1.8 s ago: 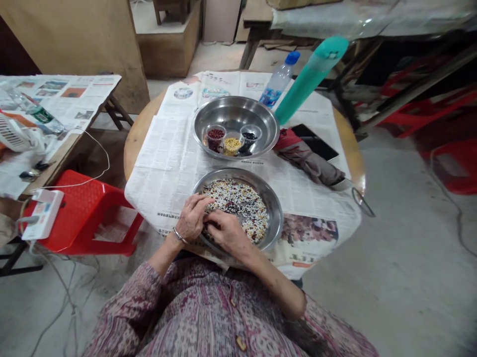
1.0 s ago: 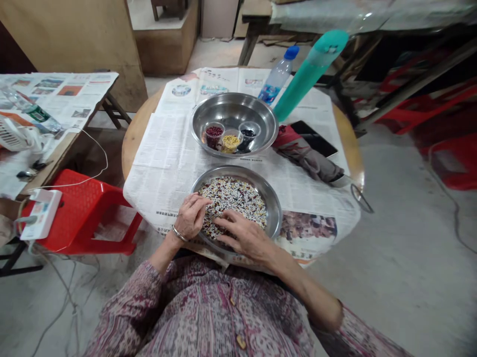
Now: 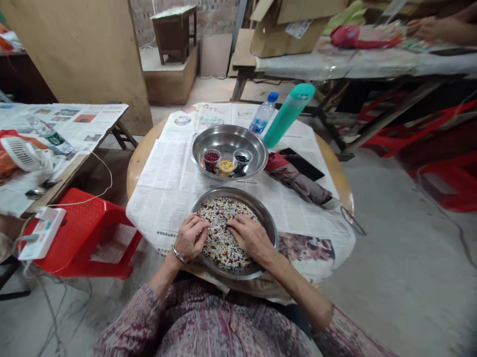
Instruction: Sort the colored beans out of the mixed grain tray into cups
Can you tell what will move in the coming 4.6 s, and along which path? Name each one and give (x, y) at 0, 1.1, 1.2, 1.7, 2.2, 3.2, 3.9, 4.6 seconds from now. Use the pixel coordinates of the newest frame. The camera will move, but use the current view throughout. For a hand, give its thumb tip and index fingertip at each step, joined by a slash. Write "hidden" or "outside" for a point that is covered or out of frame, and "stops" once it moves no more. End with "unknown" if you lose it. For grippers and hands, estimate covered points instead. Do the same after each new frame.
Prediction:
left hand: (206, 229)/(213, 229) (205, 229)/(212, 229) (205, 229)/(212, 229) (205, 229)/(212, 228) (199, 224)/(206, 218) (200, 224)/(205, 213) (202, 224)/(209, 218) (202, 224)/(210, 219)
right hand: (230, 226)/(227, 225) (226, 164)/(225, 161) (227, 163)/(225, 160) (229, 163)/(225, 163) (213, 239)/(209, 239) (235, 215)/(232, 214) (231, 237)/(226, 237) (242, 225)/(236, 226)

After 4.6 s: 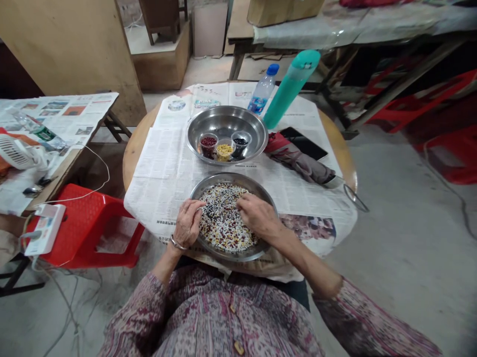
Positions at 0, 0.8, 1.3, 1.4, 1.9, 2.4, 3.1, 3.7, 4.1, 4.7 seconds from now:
small black bean: hidden hidden hidden hidden hidden hidden hidden hidden (231, 205) (239, 138)
right hand: (242, 210)/(236, 212) (224, 227)/(217, 229) (235, 225)/(228, 219) (227, 216)/(219, 216) (212, 213)/(210, 213) (231, 206)/(228, 204) (224, 206)/(215, 206) (234, 218)/(226, 220) (237, 208)/(231, 210) (242, 138)/(240, 138)

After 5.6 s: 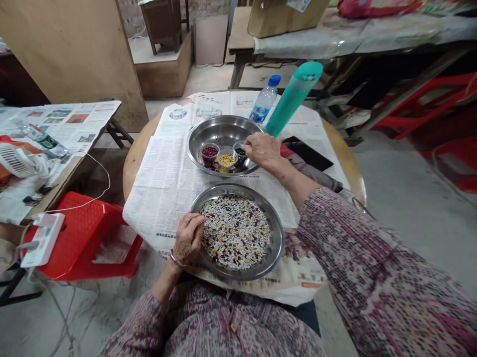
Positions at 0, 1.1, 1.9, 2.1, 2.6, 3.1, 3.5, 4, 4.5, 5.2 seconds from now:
left hand: (202, 225)/(208, 222) (202, 225)/(209, 221) (202, 225)/(209, 222) (202, 225)/(209, 221) (202, 225)/(210, 221) (208, 228)/(216, 222) (229, 226)/(229, 210) (239, 245)/(241, 238) (234, 262)/(239, 267) (240, 234)/(247, 233)
right hand: (245, 147)/(243, 149) (237, 221)/(235, 217) (227, 216)/(227, 206) (210, 227)/(207, 219) (219, 250)/(213, 252) (256, 221)/(248, 215) (250, 225)/(245, 215) (251, 243)/(237, 236) (260, 244)/(252, 246) (264, 239)/(252, 232)

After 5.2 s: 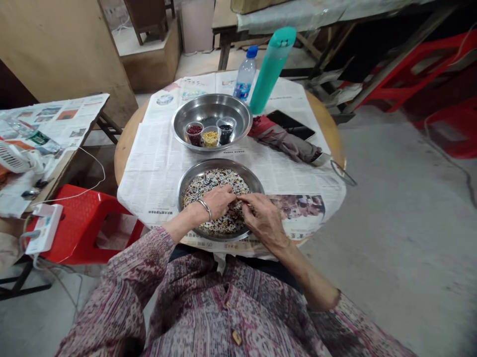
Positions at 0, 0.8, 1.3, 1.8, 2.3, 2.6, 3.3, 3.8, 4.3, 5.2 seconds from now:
left hand: (225, 205)/(233, 204) (205, 197)/(214, 195) (225, 206)/(232, 199) (235, 227)/(239, 231) (216, 191)/(221, 186) (223, 202)/(229, 202) (217, 202)/(224, 197) (243, 204)/(248, 198) (209, 186)/(206, 186) (203, 209)/(208, 203)
right hand: (245, 204)/(235, 200) (243, 211)/(239, 213) (246, 210)/(242, 213) stops

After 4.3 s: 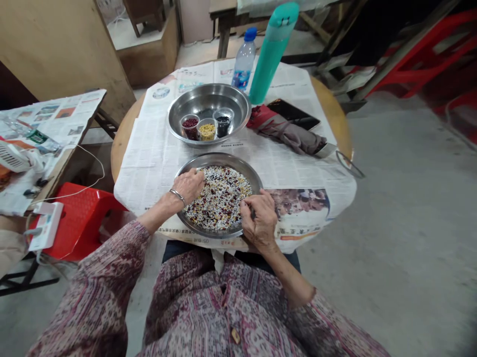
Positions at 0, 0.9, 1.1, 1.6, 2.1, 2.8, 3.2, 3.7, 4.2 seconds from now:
left hand: (204, 182)/(202, 182) (198, 206)/(204, 199) (218, 206)/(225, 203) (223, 211)/(230, 212) (220, 194)/(221, 179) (208, 221)/(214, 223) (216, 201)/(220, 183) (225, 212)/(231, 214) (210, 190)/(213, 190)

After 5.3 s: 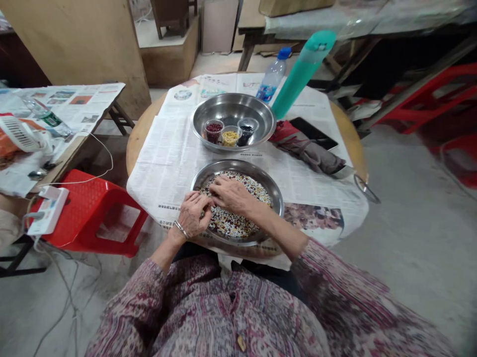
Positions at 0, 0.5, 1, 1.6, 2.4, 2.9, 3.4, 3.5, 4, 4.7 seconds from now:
left hand: (208, 208)/(213, 209) (212, 205)/(212, 212) (215, 205)/(209, 214) (213, 204)/(214, 207) (214, 204)/(215, 208) (213, 204)/(214, 208) (209, 202)/(213, 194) stops
right hand: (212, 196)/(212, 196) (229, 208)/(226, 209) (221, 199)/(217, 198) (246, 192)/(240, 190) (234, 226)/(228, 230) (241, 201)/(238, 197) (218, 205)/(213, 203) (234, 196)/(229, 195) (242, 215)/(235, 210) (243, 192)/(238, 184)

